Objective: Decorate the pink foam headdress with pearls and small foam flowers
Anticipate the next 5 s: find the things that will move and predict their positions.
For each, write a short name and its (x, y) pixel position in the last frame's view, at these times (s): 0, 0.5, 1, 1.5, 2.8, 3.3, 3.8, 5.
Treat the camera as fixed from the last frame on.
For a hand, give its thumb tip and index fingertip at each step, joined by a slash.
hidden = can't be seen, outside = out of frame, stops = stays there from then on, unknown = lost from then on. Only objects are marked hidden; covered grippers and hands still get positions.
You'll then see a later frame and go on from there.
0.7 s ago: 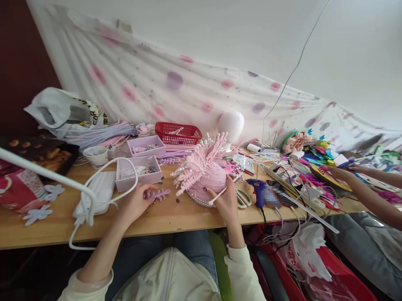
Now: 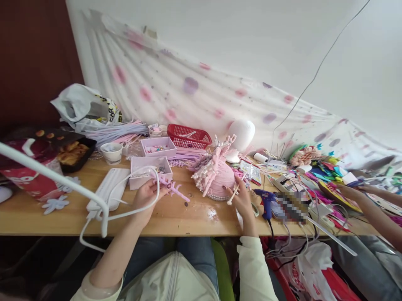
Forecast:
lilac branched flower ornament: (172, 188) (177, 191) (190, 208) (205, 212) (241, 211) (252, 196) (248, 180) (253, 181)
thin white-tipped wooden stick: (236, 190) (239, 197) (232, 202) stops
left hand: (174, 188)/(168, 183) (180, 191)/(172, 185) (192, 209)/(186, 207) (201, 212)/(197, 210) (189, 192)/(189, 187) unknown
right hand: (227, 186)/(231, 175) (242, 188)/(237, 182) (205, 215)/(199, 211) (218, 215)/(212, 209) (226, 203)/(220, 200) (237, 184)/(233, 179) (236, 176)/(231, 174) (240, 179)/(240, 179)

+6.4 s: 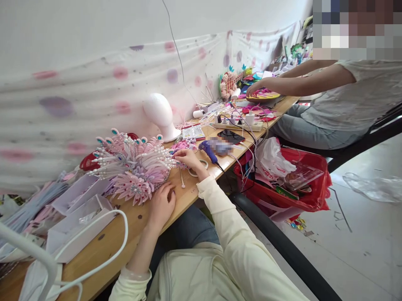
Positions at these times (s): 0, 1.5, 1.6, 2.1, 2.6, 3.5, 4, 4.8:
pink pearl-decorated headdress: (137, 167) (137, 167) (137, 167) (133, 168) (131, 173) stops
lilac branched flower ornament: (180, 152) (179, 151) (178, 151) (176, 155) (167, 164) (171, 162) (170, 162) (160, 166)
left hand: (172, 192)/(176, 187) (171, 193)/(176, 190) (170, 193)/(176, 188) (161, 194)/(160, 182) (145, 202)/(142, 194) (148, 204)/(145, 194) stops
right hand: (173, 158)/(172, 157) (176, 159)/(174, 154) (176, 159)/(174, 155) (173, 163)/(168, 158) (164, 168)/(158, 163) (166, 164)/(162, 158) (166, 164)/(164, 158) (160, 167)/(151, 164)

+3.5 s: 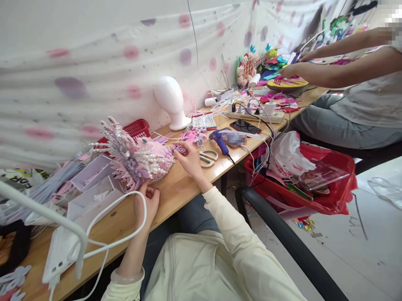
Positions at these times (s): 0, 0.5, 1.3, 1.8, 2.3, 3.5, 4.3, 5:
lilac branched flower ornament: (180, 150) (179, 150) (169, 153) (168, 156) (161, 146) (170, 158) (171, 158) (176, 150)
left hand: (156, 189)/(153, 179) (157, 189)/(153, 180) (159, 190)/(153, 180) (161, 188)/(159, 182) (162, 174)/(164, 180) (163, 185)/(163, 178) (165, 184)/(165, 174) (164, 184)/(164, 172)
right hand: (174, 152)/(171, 145) (175, 151)/(173, 145) (169, 155)/(160, 150) (170, 159)/(161, 157) (163, 150)/(155, 149) (162, 160)/(162, 163) (162, 161)/(162, 162) (172, 153)/(172, 146)

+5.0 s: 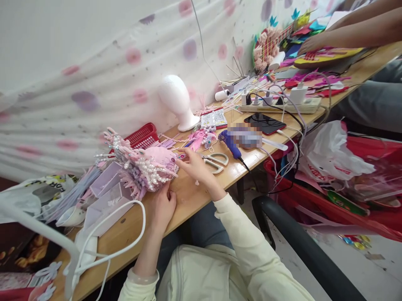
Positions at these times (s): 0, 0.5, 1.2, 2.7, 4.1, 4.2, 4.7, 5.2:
pink pearl-decorated headdress: (146, 165) (145, 168) (146, 167) (137, 165) stops
lilac branched flower ornament: (179, 156) (172, 174) (176, 163) (178, 193) (145, 211) (147, 209) (149, 203) (146, 211)
blue hot glue gun: (229, 142) (229, 142) (229, 142) (229, 142) (229, 142) (229, 142) (232, 133) hidden
left hand: (170, 192)/(170, 179) (171, 192)/(172, 183) (171, 192)/(171, 180) (158, 182)/(180, 177) (136, 206)/(158, 202) (139, 204)/(160, 202) (141, 198)/(158, 198) (140, 207)/(153, 208)
right hand: (175, 161)/(175, 152) (169, 175)/(164, 173) (175, 176)/(175, 162) (204, 196)/(202, 202) (210, 159)/(224, 172) (221, 149)/(241, 149) (218, 132)/(229, 139) unknown

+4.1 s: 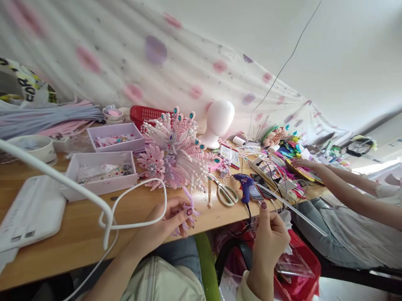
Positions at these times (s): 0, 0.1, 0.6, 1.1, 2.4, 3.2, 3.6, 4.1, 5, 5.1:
blue hot glue gun: (244, 184) (244, 184) (252, 183) hidden hidden (232, 211) (233, 214) (234, 213) (233, 219) (233, 218)
left hand: (195, 209)/(194, 210) (197, 209)/(195, 210) (196, 202)/(193, 205) (191, 210)/(187, 213) (189, 213)/(185, 218) (188, 216)/(184, 218) (187, 211)/(183, 216) (191, 219)/(187, 221) (188, 211)/(182, 214) (189, 210)/(182, 214)
right hand: (258, 203)/(255, 216) (258, 196)/(264, 203) (248, 176)/(246, 184) unknown

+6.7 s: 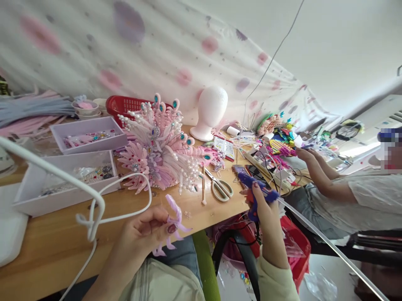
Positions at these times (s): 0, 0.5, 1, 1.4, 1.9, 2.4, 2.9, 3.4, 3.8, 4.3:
lilac branched flower ornament: (172, 227) (199, 247) (228, 238) (255, 205) (213, 179) (199, 186) (192, 184) (192, 185) (188, 176) (186, 175)
blue hot glue gun: (258, 191) (243, 178) stops
left hand: (181, 223)/(172, 227) (208, 243)/(196, 247) (249, 234)/(230, 226) (229, 192)/(230, 187) (185, 182)/(183, 189) (180, 185)/(183, 190) stops
right hand: (252, 185)/(245, 193) (235, 173)/(236, 181) (229, 246)/(225, 236) (256, 213)/(252, 208) (213, 180)/(210, 179) (198, 184)/(195, 183) (193, 185)/(190, 184) (192, 184)/(190, 187) (190, 176)/(187, 174) (186, 174)/(184, 178)

